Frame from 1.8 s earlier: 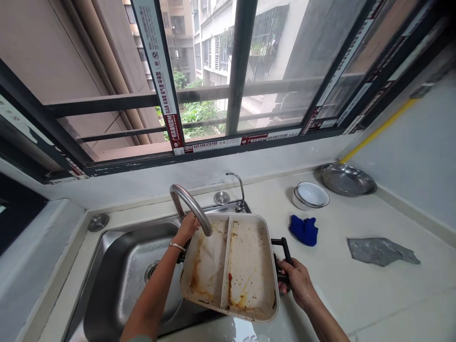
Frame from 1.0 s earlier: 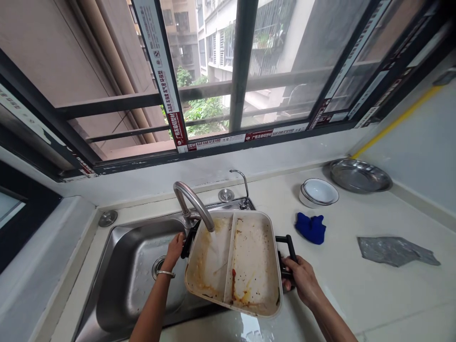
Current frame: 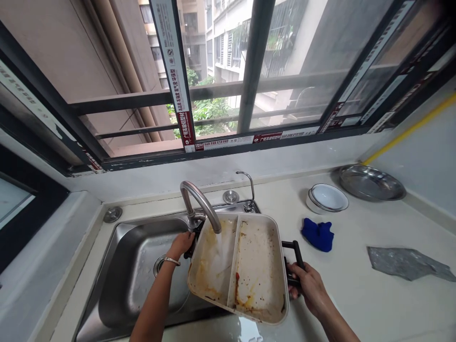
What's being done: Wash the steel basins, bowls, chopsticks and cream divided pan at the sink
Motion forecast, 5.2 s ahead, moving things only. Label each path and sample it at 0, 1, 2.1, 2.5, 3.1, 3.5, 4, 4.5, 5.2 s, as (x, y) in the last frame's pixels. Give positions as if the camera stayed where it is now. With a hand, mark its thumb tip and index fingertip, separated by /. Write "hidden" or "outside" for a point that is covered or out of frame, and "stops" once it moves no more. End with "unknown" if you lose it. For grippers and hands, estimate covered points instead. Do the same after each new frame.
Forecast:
cream divided pan with black handles: (237, 265) (236, 265) (236, 264) (235, 263) (236, 265) (243, 274) (235, 288) (221, 291) (205, 285)
right hand: (284, 263)/(293, 269) (284, 263)/(293, 268) (285, 263)/(293, 267) (284, 264)/(292, 266) (286, 264)/(295, 269) (302, 273)/(308, 279) (296, 280)/(298, 283) (272, 268)/(272, 269) (251, 257)/(250, 258)

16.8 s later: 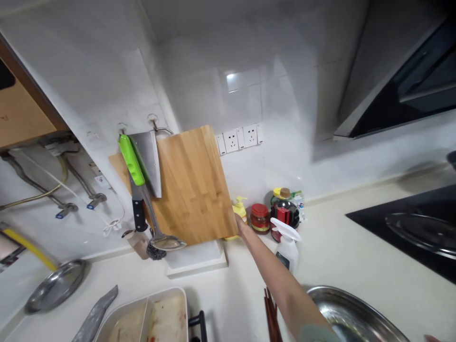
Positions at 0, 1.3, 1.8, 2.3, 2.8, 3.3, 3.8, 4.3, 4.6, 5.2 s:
cream divided pan with black handles: (145, 321) (145, 321) (145, 321) (145, 321) outside outside outside outside stops
yellow dish soap pump bottle: hidden (250, 258) (233, 317) outside outside outside outside outside outside outside

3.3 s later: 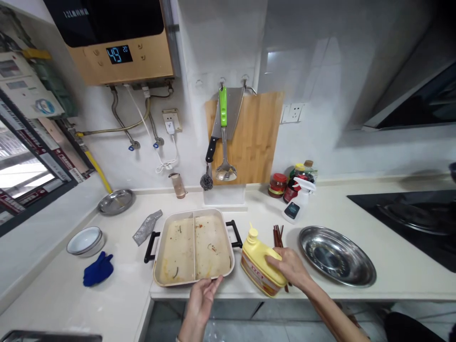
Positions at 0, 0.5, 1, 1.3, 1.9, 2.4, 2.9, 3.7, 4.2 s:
yellow dish soap pump bottle: (263, 266) (259, 269) (256, 267) (251, 266) (252, 262) (254, 260) (251, 258) (253, 257) (254, 255)
left hand: (212, 281)/(208, 276) (221, 266)/(213, 260) (227, 271)/(228, 263) (237, 262)/(230, 245) (242, 251)/(241, 244) (245, 255)/(241, 245) (255, 269)/(241, 248) (261, 276)/(236, 247) (266, 279)/(237, 249)
right hand: (268, 258)/(274, 266) (267, 263)/(274, 270) (262, 260)/(268, 267) (258, 258)/(265, 264) (242, 230)/(237, 226) (235, 224)/(233, 230) (239, 231)/(235, 229) stops

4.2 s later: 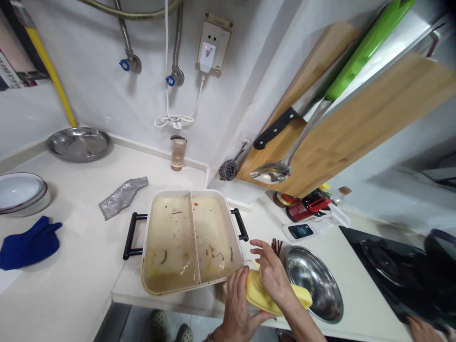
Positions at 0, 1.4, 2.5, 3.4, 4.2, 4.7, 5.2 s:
yellow dish soap pump bottle: (271, 293) (273, 306) (272, 306) (260, 300) (255, 299) (257, 307) (243, 326)
left hand: (272, 318)/(246, 272) (273, 327)/(255, 282) (265, 324)/(250, 281) (244, 317)/(233, 281) (243, 323)/(232, 285) (237, 332)/(227, 286) outside/(166, 341)
right hand: (259, 257)/(251, 244) (260, 263)/(257, 255) (260, 267)/(251, 259) (250, 267)/(245, 256) (263, 275)/(253, 265) (273, 315)/(272, 315) (246, 333)/(254, 341)

